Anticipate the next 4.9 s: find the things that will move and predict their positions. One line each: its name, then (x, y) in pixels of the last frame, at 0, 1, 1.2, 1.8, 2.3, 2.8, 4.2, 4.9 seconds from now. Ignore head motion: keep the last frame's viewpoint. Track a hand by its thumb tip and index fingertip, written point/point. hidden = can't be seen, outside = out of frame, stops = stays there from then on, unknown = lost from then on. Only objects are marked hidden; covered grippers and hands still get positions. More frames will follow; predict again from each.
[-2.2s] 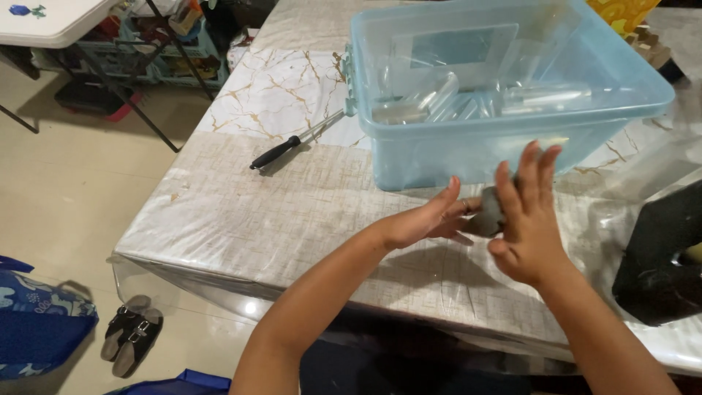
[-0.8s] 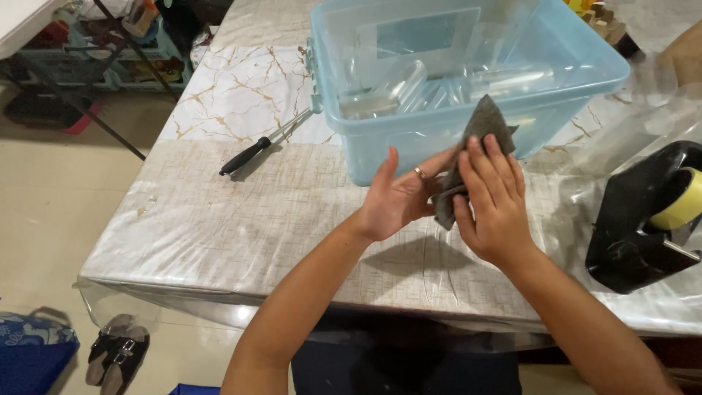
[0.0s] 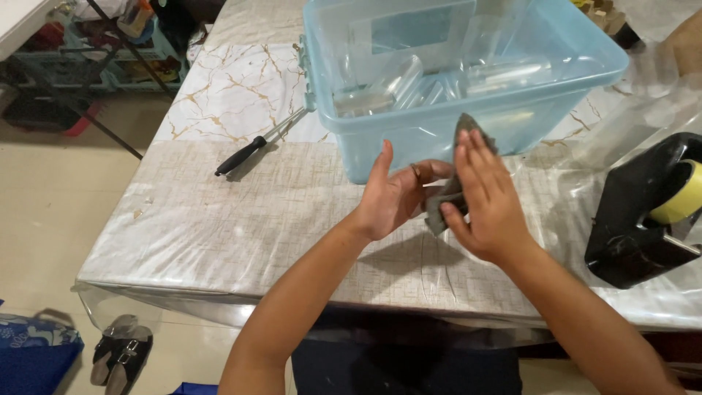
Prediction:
dark gray cloth: (457, 176) (464, 182) (455, 189) (438, 202) (437, 206) (447, 203) (478, 238) (460, 257)
clear rolled plastic sheet: (434, 184) (435, 176) (435, 173) (430, 173) (429, 175) (433, 173) (405, 174) (430, 197)
left hand: (386, 143)/(455, 167) (388, 142)/(445, 140) (395, 146)/(453, 148) (393, 146)/(448, 158) (394, 146)/(442, 151) (434, 171)/(439, 132) (340, 151)/(341, 131) (427, 175)/(428, 168)
right hand: (449, 198)/(468, 143) (434, 204)/(455, 155) (432, 205)/(451, 157) (422, 216)/(441, 169) (421, 215)/(434, 174) (434, 204)/(448, 164) (466, 175)/(476, 203) (451, 188)/(432, 190)

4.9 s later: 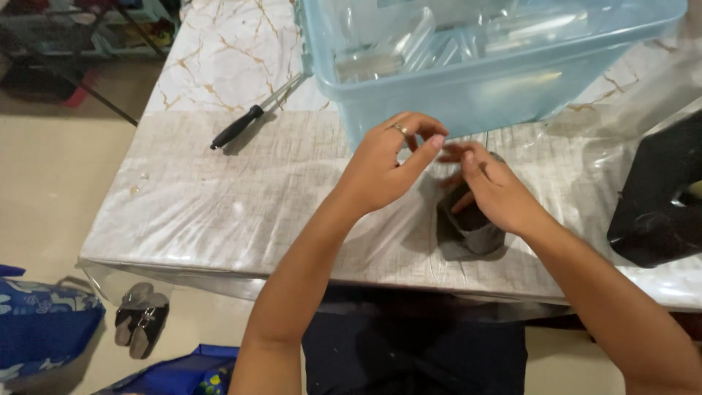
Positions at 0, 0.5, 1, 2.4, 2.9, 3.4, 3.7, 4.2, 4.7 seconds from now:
clear rolled plastic sheet: (441, 165) (418, 234) (478, 143) (464, 181) (471, 193) (461, 170) (462, 157) (467, 136) (490, 123)
left hand: (440, 139)/(440, 131) (395, 108)/(418, 116) (393, 118)/(423, 99) (469, 211)/(476, 140) (466, 223)/(484, 159) (437, 164)/(461, 134) (437, 155)/(463, 126) (457, 159)/(435, 96) (461, 166)/(429, 95)
right hand: (464, 154)/(443, 157) (430, 209)/(429, 166) (535, 124)/(530, 101) (494, 138)/(443, 149) (493, 136)/(453, 158) (508, 154)/(508, 160) (475, 156)/(478, 162) (515, 135)/(509, 144) (539, 122)/(523, 126)

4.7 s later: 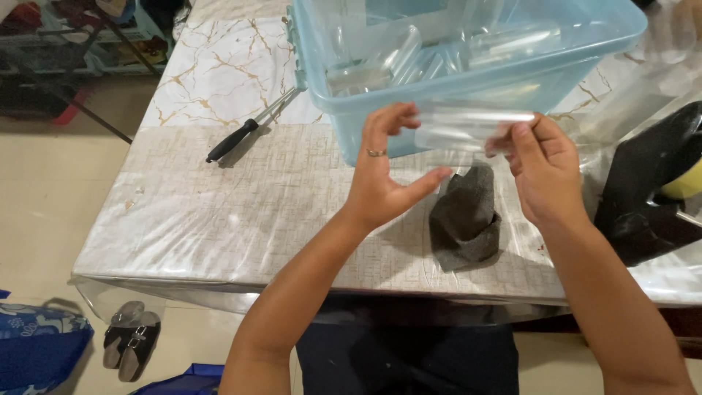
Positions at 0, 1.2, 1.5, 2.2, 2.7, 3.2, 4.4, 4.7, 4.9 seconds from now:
clear rolled plastic sheet: (472, 129) (451, 134) (449, 143) (416, 190) (377, 204) (371, 194) stops
left hand: (443, 170)/(410, 105) (427, 153)/(431, 134) (426, 154)/(428, 141) (359, 132)/(370, 129) (397, 240)/(350, 173) (391, 220)/(355, 173) stops
right hand: (517, 128)/(503, 132) (479, 147)/(469, 138) (479, 149)/(467, 138) (415, 231)/(421, 180) (391, 230)/(388, 166) (382, 221)/(380, 172) (389, 201)/(371, 192) (386, 202)/(381, 195) (387, 199)/(383, 193)

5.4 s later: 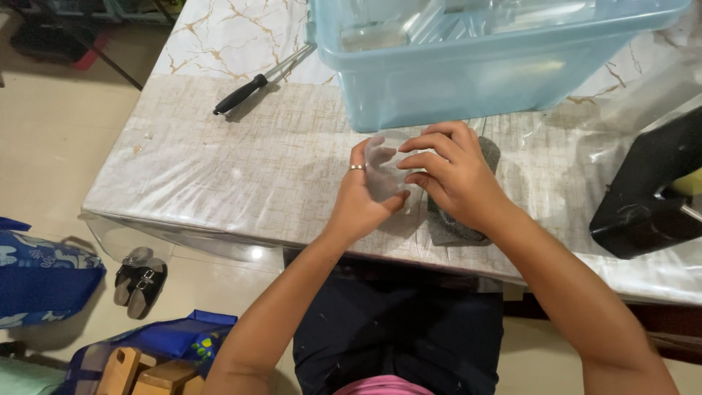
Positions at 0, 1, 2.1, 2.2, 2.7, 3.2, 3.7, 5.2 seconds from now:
clear rolled plastic sheet: (391, 167) (397, 168) (402, 158) (417, 140) (483, 104) (475, 97) (476, 108) (473, 124)
left hand: (407, 196)/(379, 138) (417, 206)/(375, 129) (418, 202)/(387, 132) (414, 202)/(370, 120) (462, 130)/(450, 114) (456, 108)/(455, 104) (422, 95)/(430, 99) (435, 102)/(436, 104)
right hand: (408, 179)/(404, 166) (424, 173)/(404, 153) (433, 168)/(425, 164) (463, 147)/(455, 144) (526, 106)/(516, 103) (521, 109)/(510, 104) (567, 109)/(541, 100) outside

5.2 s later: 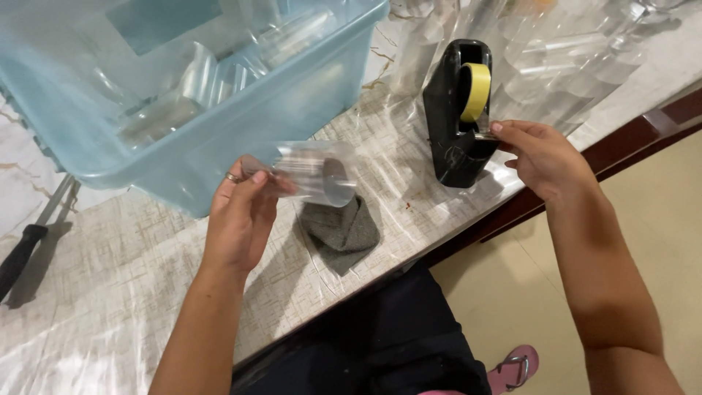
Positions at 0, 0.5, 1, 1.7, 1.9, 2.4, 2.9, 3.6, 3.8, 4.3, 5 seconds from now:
left hand: (262, 173)/(263, 174) (271, 174)/(271, 178) (268, 171)/(270, 174) (276, 174)/(278, 174) (278, 174)/(279, 176) stops
right hand: (499, 124)/(489, 129) (496, 118)/(496, 127) (500, 121)/(493, 129) (493, 138)/(492, 146) (484, 141)/(489, 146) (482, 143)/(485, 147) (481, 143)/(484, 147) (487, 143)/(490, 148) (488, 148)/(495, 156) (481, 191)/(480, 189) (342, 162)/(343, 160)

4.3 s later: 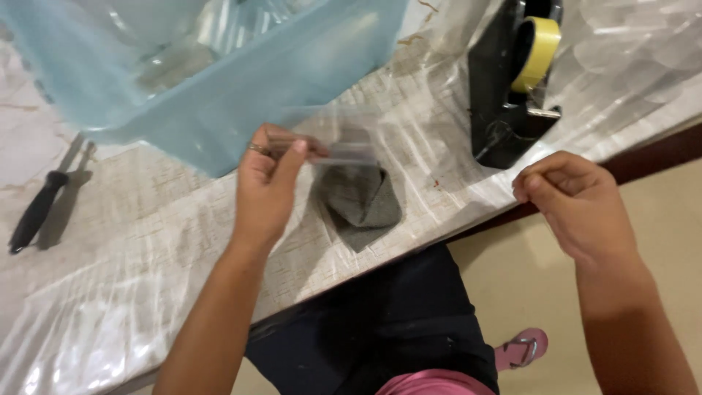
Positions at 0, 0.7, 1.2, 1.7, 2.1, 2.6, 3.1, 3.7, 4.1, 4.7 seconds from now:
clear rolled plastic sheet: (327, 136) (329, 128) (311, 124) (312, 121) (310, 122) (309, 119) (319, 113) (316, 118) (372, 103) (609, 105)
left hand: (299, 143)/(300, 146) (295, 141)/(299, 146) (291, 138)/(296, 142) (292, 142)/(297, 145) (293, 140)/(297, 143) (293, 140)/(300, 140) (295, 138)/(299, 135) (303, 131)/(305, 140) (232, 131)/(271, 123) (241, 127)/(263, 119)
right hand: (525, 180)/(525, 178) (368, 134)/(369, 132) (314, 126)/(315, 120) (317, 124)/(321, 118) (312, 125)/(318, 123) (312, 122)/(324, 125) (329, 110)/(368, 61) (327, 120)/(337, 69) (416, 95)/(439, 42) (636, 140)/(647, 65)

